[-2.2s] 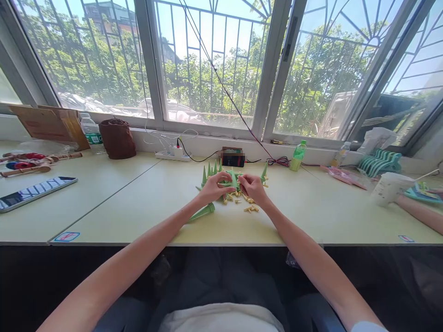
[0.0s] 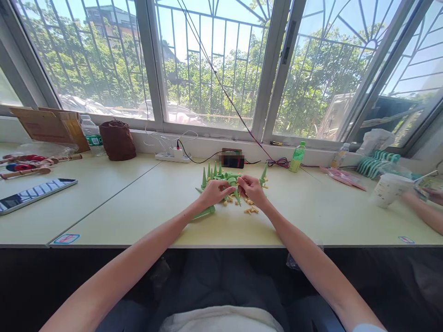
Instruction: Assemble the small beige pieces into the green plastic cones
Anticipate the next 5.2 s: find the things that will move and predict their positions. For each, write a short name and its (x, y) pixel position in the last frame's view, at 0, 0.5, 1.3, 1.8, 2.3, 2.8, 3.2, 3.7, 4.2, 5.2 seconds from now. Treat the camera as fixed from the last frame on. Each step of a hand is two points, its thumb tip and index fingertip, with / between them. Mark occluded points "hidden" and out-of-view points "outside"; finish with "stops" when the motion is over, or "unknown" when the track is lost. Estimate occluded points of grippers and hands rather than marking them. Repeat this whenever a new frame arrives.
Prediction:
green plastic cone: (237, 192) (233, 186) (233, 186) (232, 182) (233, 182) (234, 186) (235, 188) (237, 191) (232, 183) (225, 178)
left hand: (236, 188)/(229, 194) (236, 190)/(231, 188) (233, 179)/(230, 197) (236, 189)/(231, 191) (236, 189)/(232, 187) (234, 182)/(230, 198) (234, 184)/(230, 195) (235, 189)/(230, 191) (234, 186)/(228, 186) (228, 183)/(223, 181)
right hand: (238, 178)/(240, 186) (238, 178)/(242, 187) (237, 179)/(239, 186) (236, 180)/(240, 188) (236, 179)/(239, 188) (238, 178)/(240, 185) (238, 179)/(241, 185) (239, 179)/(242, 186) (236, 177)/(240, 182) (230, 176)/(233, 183)

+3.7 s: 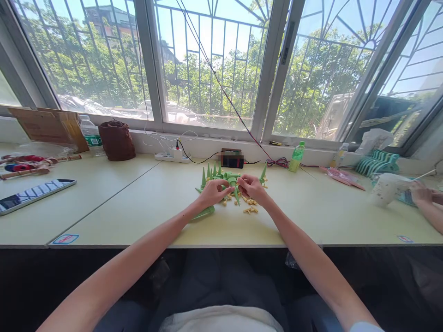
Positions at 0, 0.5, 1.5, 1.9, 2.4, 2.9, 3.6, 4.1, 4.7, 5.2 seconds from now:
green plastic cone: (236, 191) (232, 183) (224, 178) (226, 178) (230, 176) (229, 185) (228, 180) (230, 177) (228, 180) (229, 181)
left hand: (235, 189)/(230, 191) (233, 186)/(228, 186) (227, 183)/(222, 181) (230, 186)/(223, 183) (228, 181)/(224, 182) (227, 179)/(226, 194) (231, 189)/(228, 189) (227, 177)/(226, 175) (229, 181)/(227, 179) (233, 187)/(227, 180)
right hand: (238, 178)/(242, 185) (236, 177)/(239, 182) (229, 176)/(233, 183) (230, 175)/(235, 185) (234, 171)/(236, 180) (231, 175)/(234, 183) (230, 176)/(234, 184) (234, 171)/(236, 179) (231, 175)/(234, 182) (232, 174)/(237, 183)

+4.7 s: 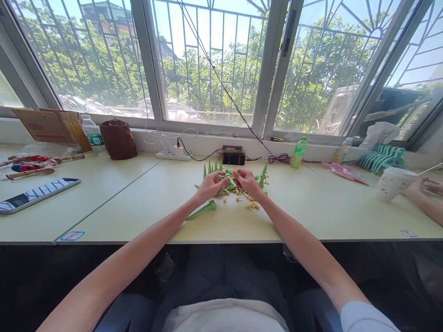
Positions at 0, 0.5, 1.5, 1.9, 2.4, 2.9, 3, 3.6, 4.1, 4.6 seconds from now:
left hand: (231, 178)/(229, 176) (234, 183)/(228, 176) (234, 181)/(236, 176) (231, 179)/(235, 173) (231, 174)/(226, 186) (237, 186)/(228, 189) (237, 188)/(230, 189) (231, 174)/(231, 173) (235, 180)/(230, 175) (235, 183)/(227, 179)

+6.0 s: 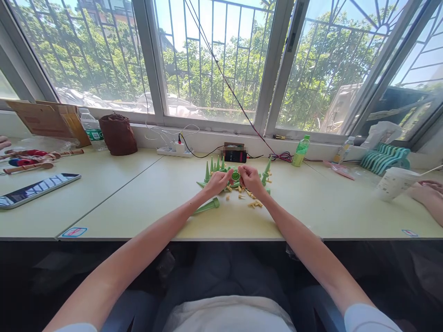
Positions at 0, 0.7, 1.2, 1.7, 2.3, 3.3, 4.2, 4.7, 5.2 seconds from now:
green plastic cone: (235, 176) (235, 173) (235, 175) (234, 170) (237, 178) (235, 175) (231, 170) (227, 172) (227, 174)
left hand: (234, 169)/(231, 187) (240, 183)/(233, 182) (237, 180)/(237, 172) (239, 174)/(234, 179) (239, 181)/(235, 177) (236, 169)/(237, 187) (238, 179)/(234, 176) (236, 177)/(234, 175) (235, 179)/(234, 177)
right hand: (238, 166)/(241, 176) (236, 169)/(240, 176) (238, 166)/(242, 173) (239, 167)/(241, 174) (237, 169)/(242, 176) (237, 167)/(241, 175) (235, 170)/(239, 175) (233, 177)/(234, 177) (233, 179)/(233, 182)

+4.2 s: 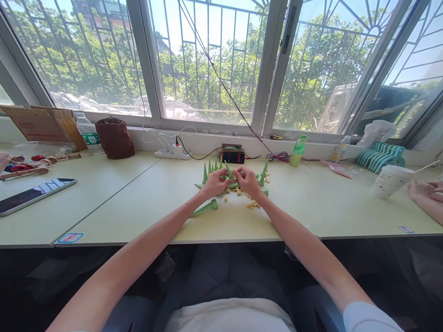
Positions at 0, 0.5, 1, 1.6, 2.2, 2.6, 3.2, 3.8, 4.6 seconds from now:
small beige piece: hidden hidden hidden hidden hidden (236, 189) (240, 178) (239, 174) (232, 179)
right hand: (232, 171)/(237, 177) (231, 178)/(232, 179) (231, 180)/(231, 183) (237, 185)/(238, 185) (239, 193)/(238, 194) (239, 194)/(238, 195) (241, 179)/(240, 181) (240, 175)/(239, 177) (234, 179)/(234, 180)

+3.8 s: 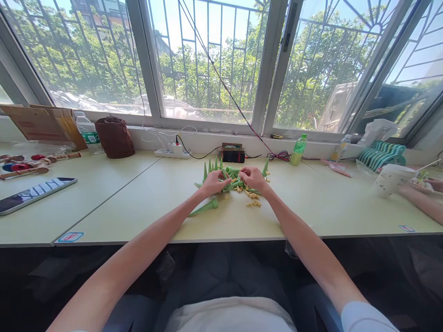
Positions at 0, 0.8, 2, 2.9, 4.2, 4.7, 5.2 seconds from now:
small beige piece: (239, 173) (232, 178) stops
right hand: (240, 174)/(240, 177) (234, 178)/(235, 179) (232, 179)/(236, 184) (231, 178)/(236, 184) (230, 178)/(237, 187) (231, 180)/(236, 185) (230, 180)/(234, 183)

